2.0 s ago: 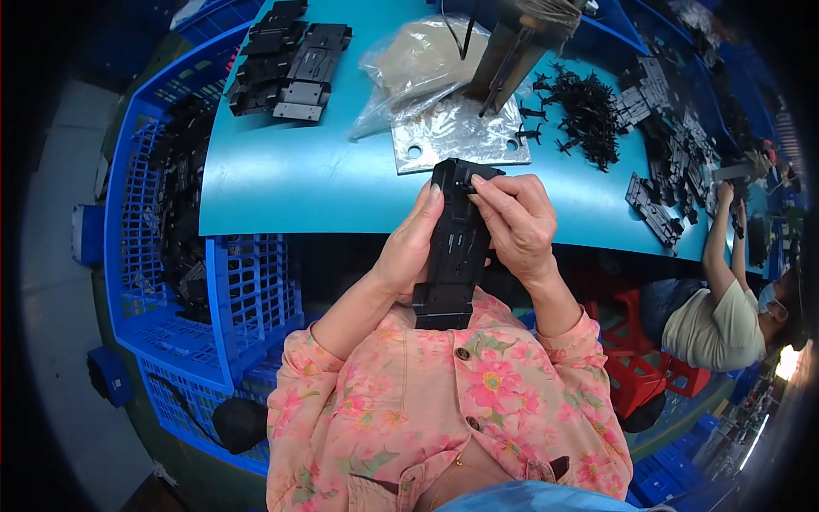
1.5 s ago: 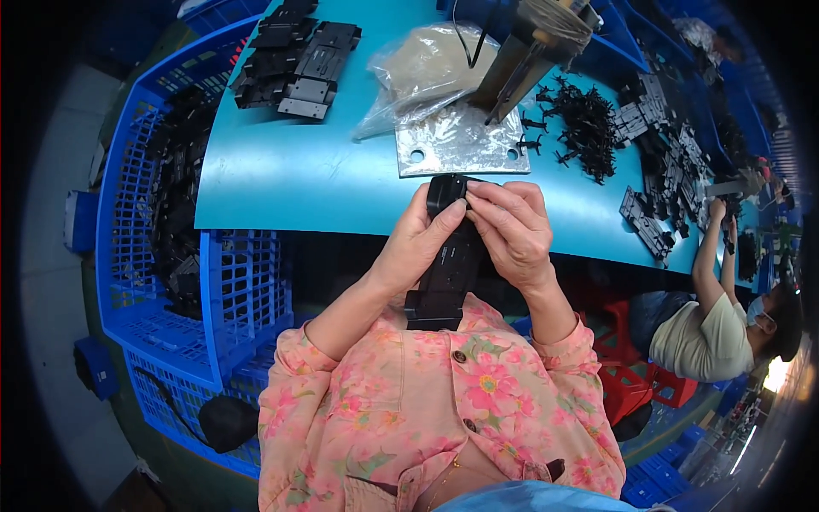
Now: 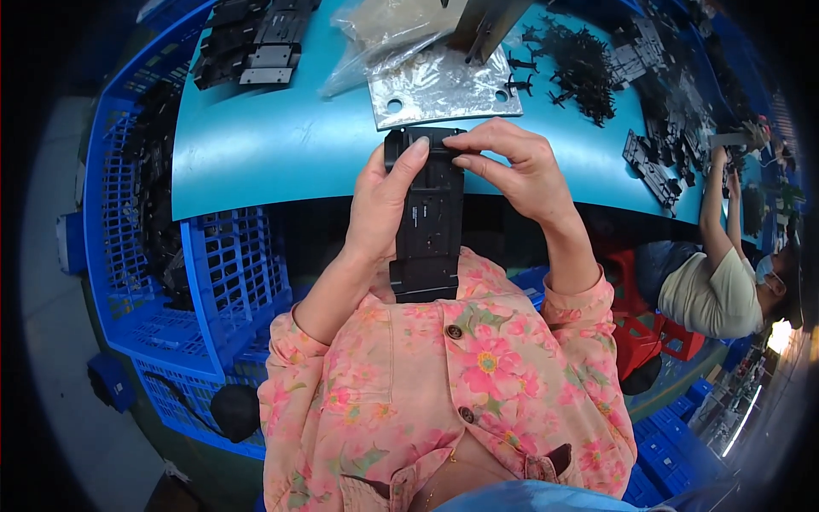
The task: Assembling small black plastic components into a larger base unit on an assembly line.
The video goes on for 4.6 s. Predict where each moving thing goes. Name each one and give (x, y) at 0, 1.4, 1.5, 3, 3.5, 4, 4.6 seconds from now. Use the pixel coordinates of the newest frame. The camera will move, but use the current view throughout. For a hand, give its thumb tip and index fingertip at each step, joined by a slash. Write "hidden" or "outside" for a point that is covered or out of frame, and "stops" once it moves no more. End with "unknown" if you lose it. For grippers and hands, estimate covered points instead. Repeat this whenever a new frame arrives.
black plastic toy car chassis: (427, 215) (420, 220) (420, 218) (392, 219) (410, 201) (424, 211) (426, 187)
left hand: (420, 144)/(429, 144) (425, 160)/(425, 146) (426, 158)/(425, 144) (360, 156)/(373, 142) (396, 136)/(405, 128) (420, 149)/(421, 134) (438, 139)/(416, 118)
right hand: (466, 163)/(454, 142) (463, 173)/(454, 154) (464, 171)/(455, 153) (543, 446)/(520, 449) (478, 151)/(474, 130) (459, 148)/(447, 127) (438, 172)/(451, 120)

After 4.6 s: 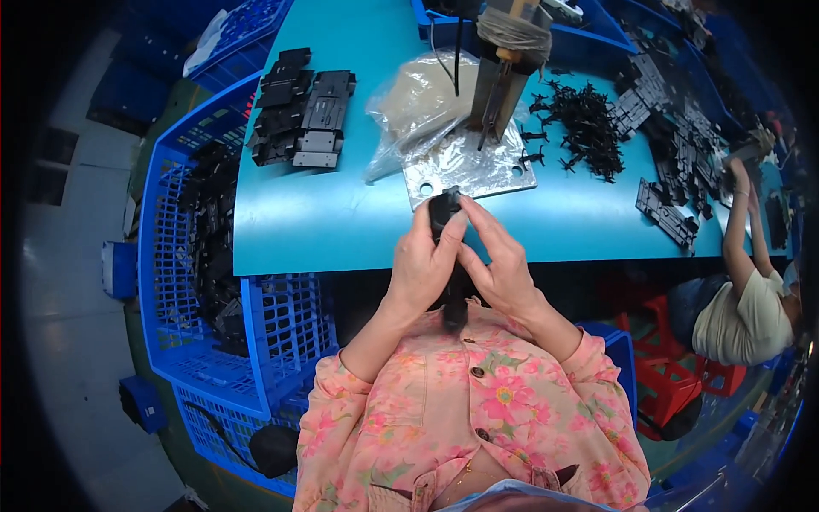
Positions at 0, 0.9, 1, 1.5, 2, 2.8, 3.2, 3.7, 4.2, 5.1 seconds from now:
black plastic toy car chassis: (453, 260) (496, 255) (495, 252) (485, 241) (483, 232) stops
left hand: (460, 219)/(443, 199) (459, 195)/(472, 195) (459, 194)/(471, 194) (459, 182)/(466, 184) (460, 167)/(471, 169) (460, 154)/(475, 158) stops
right hand: (463, 246)/(469, 201) (522, 196)/(492, 195) (521, 193)/(493, 192) (516, 183)/(510, 182) (521, 176)/(517, 176) (529, 166)/(519, 171) (530, 168)/(519, 171) (533, 172)/(523, 171) stops

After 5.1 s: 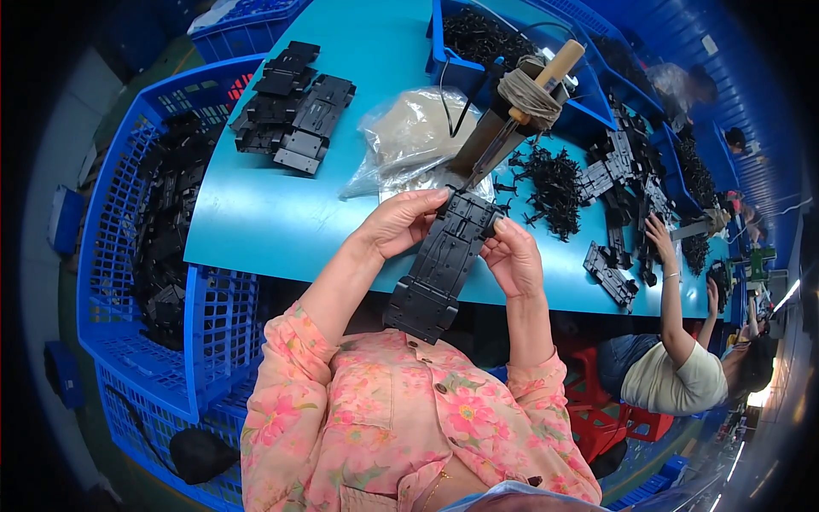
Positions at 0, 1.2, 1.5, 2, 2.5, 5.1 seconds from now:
black plastic toy car chassis: (444, 264) (444, 265) (444, 265) (444, 266) (445, 266) (421, 253)
left hand: (441, 192)/(452, 196) (441, 194)/(452, 200) (440, 195)/(452, 200) (441, 194)/(453, 200) (443, 194)/(453, 200) (412, 182)/(425, 191)

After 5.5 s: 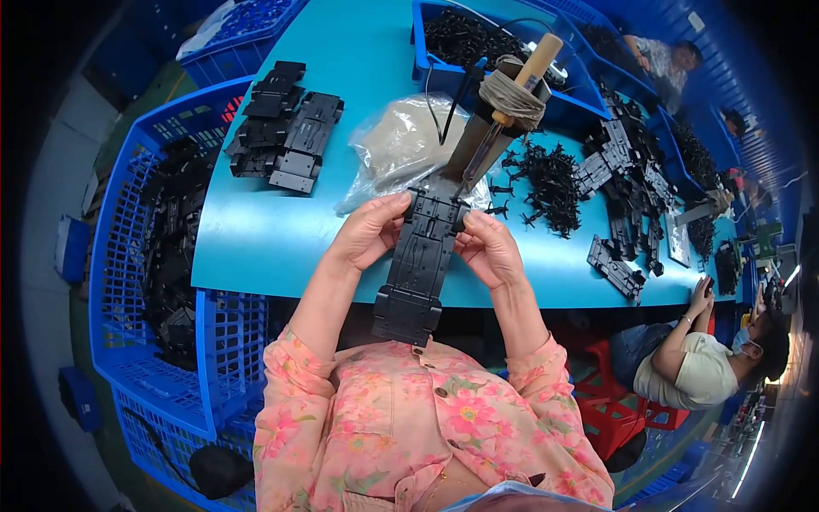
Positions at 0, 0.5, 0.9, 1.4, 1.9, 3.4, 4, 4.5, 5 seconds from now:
black plastic toy car chassis: (422, 262) (422, 262) (421, 262) (432, 263) (453, 250) stops
left hand: (405, 195)/(419, 200) (405, 195)/(419, 199) (405, 194)/(419, 200) (419, 195)/(427, 200) (450, 179)/(457, 183) stops
right hand: (470, 218)/(462, 217) (471, 219)/(462, 216) (471, 218)/(461, 216) (474, 213)/(470, 217) (504, 200)/(496, 203) stops

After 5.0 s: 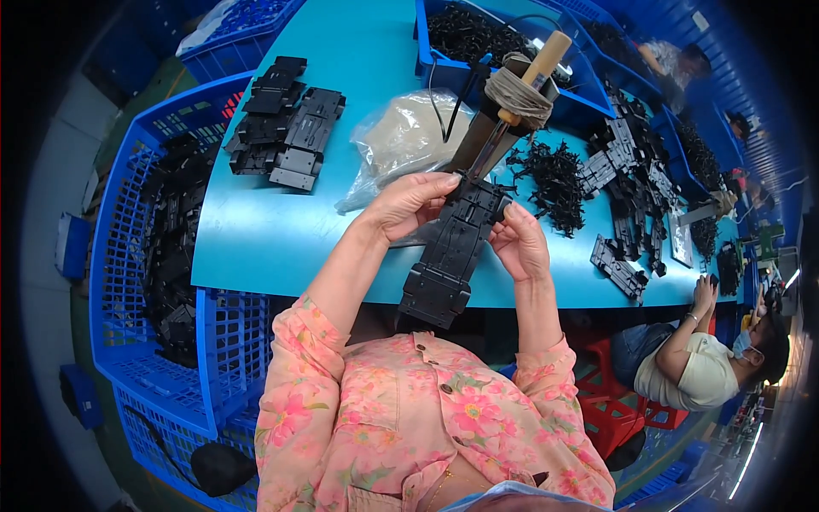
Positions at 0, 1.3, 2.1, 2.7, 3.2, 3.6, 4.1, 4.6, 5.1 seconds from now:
black plastic toy car chassis: (456, 250) (422, 238) stops
left hand: (452, 178)/(461, 186) (425, 163)/(432, 171) stops
right hand: (510, 205)/(503, 207) (479, 196)/(470, 195) (482, 192)/(472, 196) (480, 193)/(473, 194) (482, 194)/(469, 193) stops

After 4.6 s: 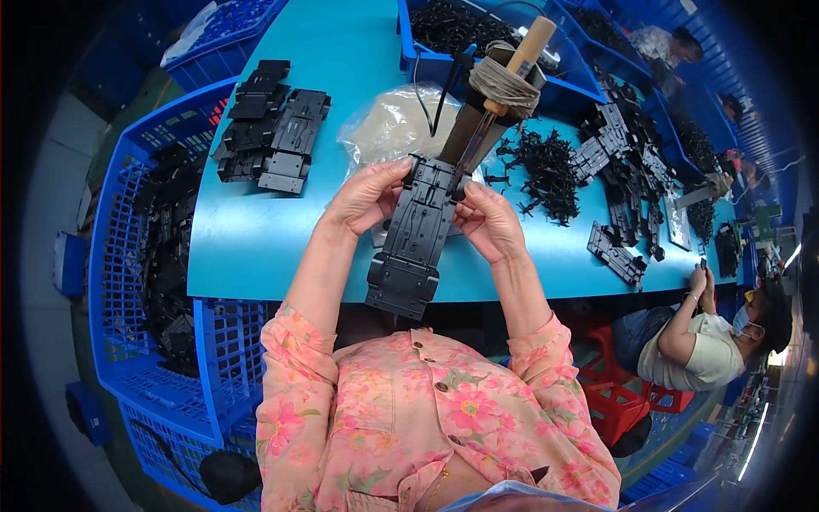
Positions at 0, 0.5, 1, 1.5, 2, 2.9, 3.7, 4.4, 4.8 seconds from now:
black plastic toy car chassis: (418, 234) (418, 234) (418, 237) (406, 279) (624, 206) hidden hidden hidden hidden
black plastic toy car chassis: (294, 140) (294, 140) (294, 140) (294, 140) (294, 140) (302, 128) (317, 239) (329, 278) (412, 318)
small black plastic component: hidden hidden hidden hidden hidden (524, 208) (522, 240) (487, 243) (424, 265)
left hand: (407, 161)/(416, 165) (408, 161)/(417, 165) (407, 162)/(416, 168) (392, 214)/(399, 215) (337, 255)/(344, 248) (293, 173)/(285, 157) (323, 298)/(301, 273) (327, 261)/(308, 227) (427, 303)/(418, 261)
right hand: (473, 186)/(458, 184) (473, 186)/(458, 185) (471, 188)/(457, 185) (452, 238)/(455, 240) (643, 242)/(640, 240) (527, 218)/(532, 207) (530, 222)/(528, 205) (492, 252)/(494, 232) (443, 275)/(442, 263)

